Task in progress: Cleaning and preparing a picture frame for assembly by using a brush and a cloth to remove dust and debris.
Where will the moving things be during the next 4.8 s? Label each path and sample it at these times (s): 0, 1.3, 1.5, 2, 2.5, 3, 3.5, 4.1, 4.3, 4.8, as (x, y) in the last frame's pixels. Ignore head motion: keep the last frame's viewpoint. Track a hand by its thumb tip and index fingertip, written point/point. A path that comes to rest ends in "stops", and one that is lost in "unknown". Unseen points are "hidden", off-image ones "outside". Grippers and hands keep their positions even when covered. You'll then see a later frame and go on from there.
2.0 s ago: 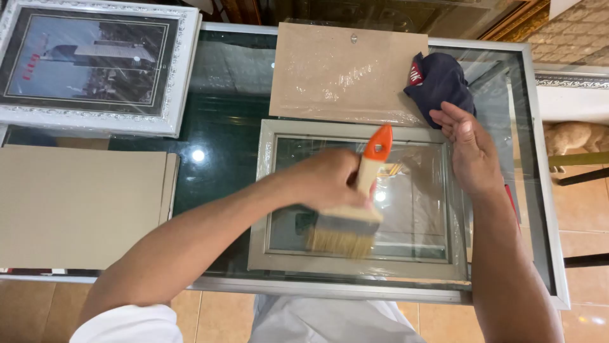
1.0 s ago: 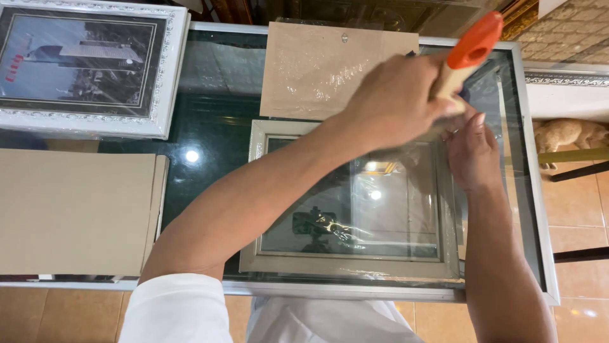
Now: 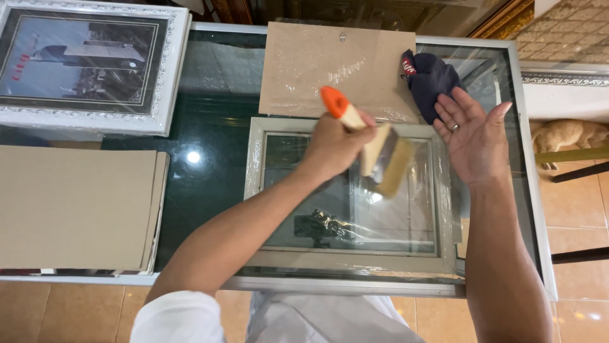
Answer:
wide paintbrush with orange-tipped handle: (371, 143) (496, 149) (462, 172) (308, 184) (436, 235) (278, 216) (278, 94) (324, 147) (346, 92) (398, 255)
left hand: (371, 133)/(375, 127) (253, 216)/(243, 182) (255, 211)/(250, 180) (255, 206)/(250, 177) (291, 220)/(284, 179) (275, 239)/(278, 210) (285, 106)/(283, 85) (324, 150)/(332, 135) (342, 103)/(341, 78) (397, 266)/(406, 247)
right hand: (512, 107)/(452, 90) (477, 158)/(486, 129) (442, 183)/(459, 153) (302, 195)/(297, 164) (418, 234)/(433, 204) (278, 251)/(282, 239) (412, 132)/(420, 113) (412, 135)/(415, 122) (422, 130)/(420, 121) (438, 122)/(423, 119)

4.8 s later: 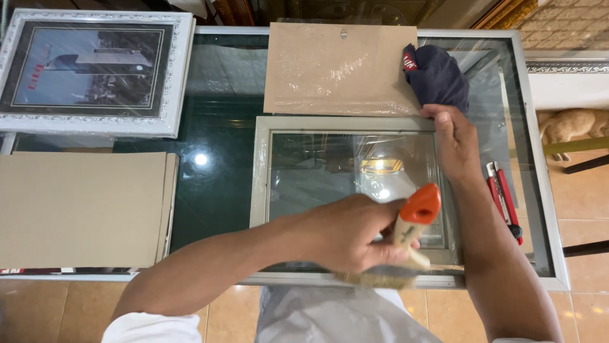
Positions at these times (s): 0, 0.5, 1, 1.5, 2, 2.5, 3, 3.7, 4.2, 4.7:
wide paintbrush with orange-tipped handle: (400, 243) (432, 84) (385, 67) (497, 84) (488, 80) stops
dark navy cloth: (438, 78) (441, 91) (496, 66) (606, 169) (493, 112) (323, 139) (354, 147) (383, 146) (299, 144) (423, 149)
left hand: (401, 258)/(410, 238) (423, 95)/(430, 70) (380, 62)/(378, 48) (506, 64)/(498, 59) (450, 55)/(451, 60) (300, 115)/(324, 137) (341, 120)/(366, 121) (266, 113)/(261, 115) (271, 116)/(263, 116) (273, 115)/(264, 115)
right hand: (441, 115)/(426, 112) (456, 105)/(463, 85) (495, 67)/(504, 54) outside (486, 124)/(523, 104) (334, 123)/(337, 106) (351, 144)/(351, 117) (380, 156)/(395, 141) (301, 157)/(313, 144) (421, 161)/(440, 151)

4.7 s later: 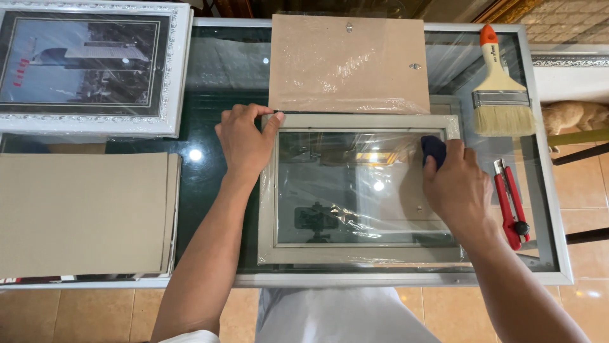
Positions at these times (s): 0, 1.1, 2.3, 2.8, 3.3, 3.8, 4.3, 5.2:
dark navy cloth: (434, 152) (395, 151) (320, 157) (355, 159) (367, 219) (385, 191) (414, 135) (405, 221)
left hand: (281, 117)/(272, 117) (283, 117)/(273, 118) (287, 117)/(275, 116) (338, 116)/(328, 109) (358, 115)/(343, 108) (358, 114)/(346, 113) (358, 115)/(346, 114) (278, 125)/(278, 114)
right hand: (431, 163)/(450, 153) (394, 166)/(408, 142) (324, 167)/(317, 150) (360, 170)/(350, 153) (376, 231)/(361, 215) (388, 202)/(377, 184) (417, 147)/(410, 127) (408, 234)/(397, 222)

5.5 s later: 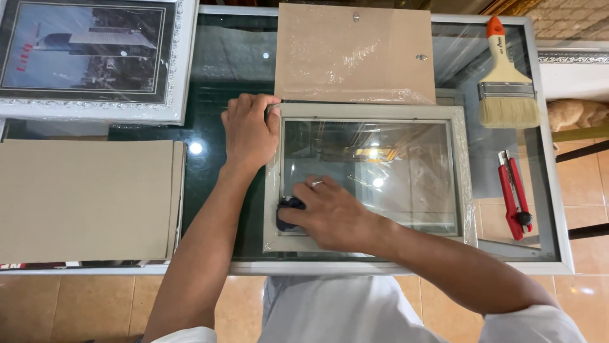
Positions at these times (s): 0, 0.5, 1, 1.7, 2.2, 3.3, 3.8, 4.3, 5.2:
dark navy cloth: (289, 212) (419, 193) (331, 168) (430, 153) (295, 138) (292, 148) (290, 135) (394, 133) (422, 136)
right hand: (296, 217)/(280, 214) (419, 204)/(420, 181) (318, 185)/(319, 157) (422, 158)/(430, 144) (291, 163)/(288, 141) (295, 163)/(293, 144) (289, 152)/(291, 135) (392, 140)/(402, 127) (422, 144)/(432, 129)

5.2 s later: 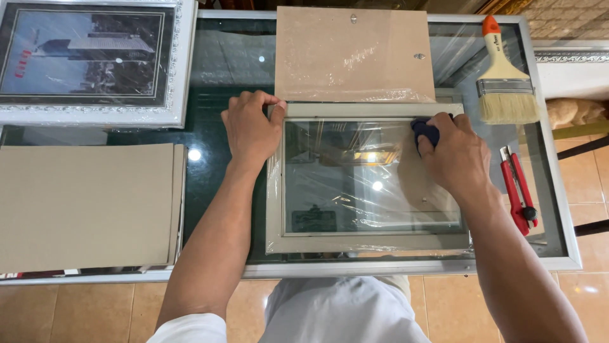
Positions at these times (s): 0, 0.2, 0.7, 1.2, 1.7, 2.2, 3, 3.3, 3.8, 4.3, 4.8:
dark navy cloth: (425, 133) (423, 184) (328, 201) (432, 175) (299, 157) (414, 139) (433, 138) (295, 130) (303, 217) (303, 122) (434, 135)
right hand: (425, 142)/(435, 126) (426, 193)/(427, 177) (332, 217)/(325, 206) (428, 179)/(437, 165) (302, 171)/(306, 153) (409, 147)/(427, 136) (429, 147)/(447, 138) (297, 143)/(300, 128) (306, 230)/(300, 220) (307, 132)/(313, 120) (433, 133)/(442, 127)

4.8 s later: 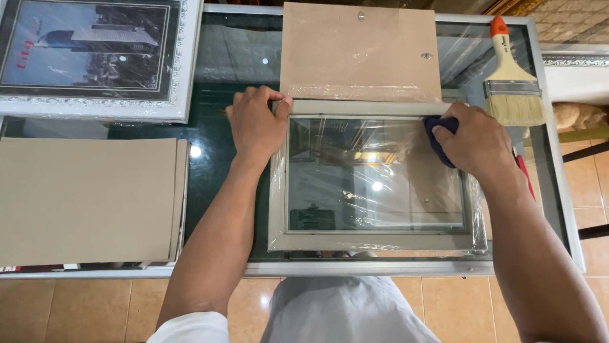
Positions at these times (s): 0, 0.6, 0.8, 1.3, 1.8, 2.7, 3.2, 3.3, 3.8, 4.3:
dark navy cloth: (442, 134) (402, 201) (308, 194) (451, 184) (297, 152) (308, 140) (409, 136) (350, 142) (303, 184) (297, 123)
right hand: (442, 132)/(450, 127) (399, 214)/(399, 198) (308, 209)/(307, 193) (448, 188)/(467, 173) (301, 172)/(304, 151) (309, 160)/(315, 142) (402, 151)/(420, 136) (349, 156)/(358, 138) (309, 197)/(305, 183) (302, 132)/(303, 116)

